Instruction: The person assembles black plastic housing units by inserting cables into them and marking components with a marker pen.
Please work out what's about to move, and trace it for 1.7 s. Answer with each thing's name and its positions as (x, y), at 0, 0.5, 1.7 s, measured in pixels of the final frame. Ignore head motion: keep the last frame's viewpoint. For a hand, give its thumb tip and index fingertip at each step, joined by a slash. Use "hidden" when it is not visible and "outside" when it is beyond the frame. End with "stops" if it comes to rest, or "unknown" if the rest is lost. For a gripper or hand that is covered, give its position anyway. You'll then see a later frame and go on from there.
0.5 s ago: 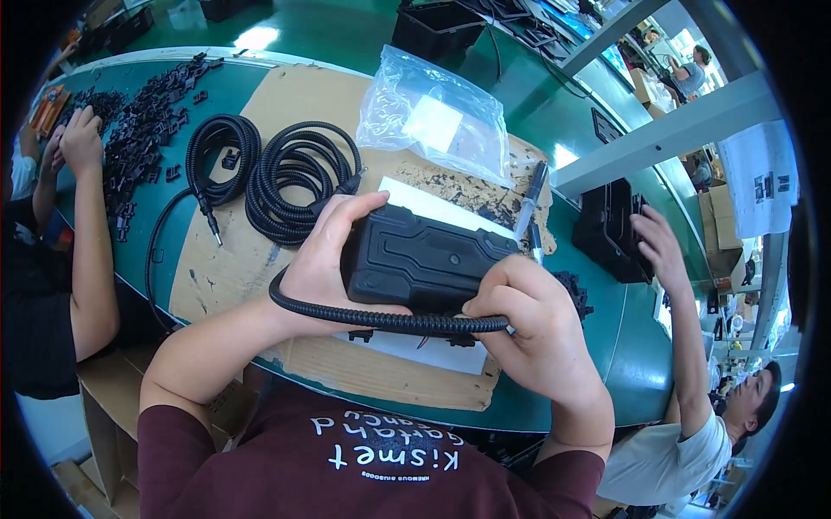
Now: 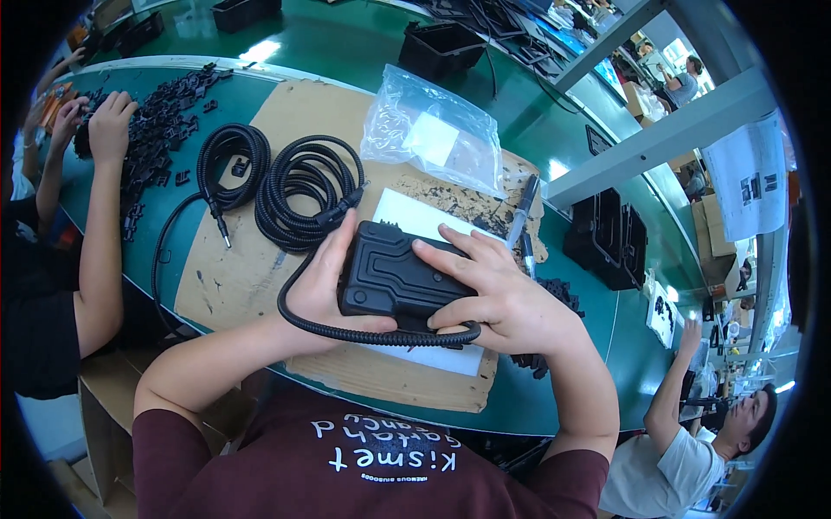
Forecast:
black plastic housing unit: (415, 279) (394, 279) (573, 367)
coiled black corrugated cable: (308, 192) (308, 192) (499, 234)
left hand: (388, 325)/(353, 213) (288, 292)/(301, 249) (503, 253)/(507, 170)
right hand: (462, 324)/(444, 317) (433, 333)/(432, 315) (608, 397)/(593, 391)

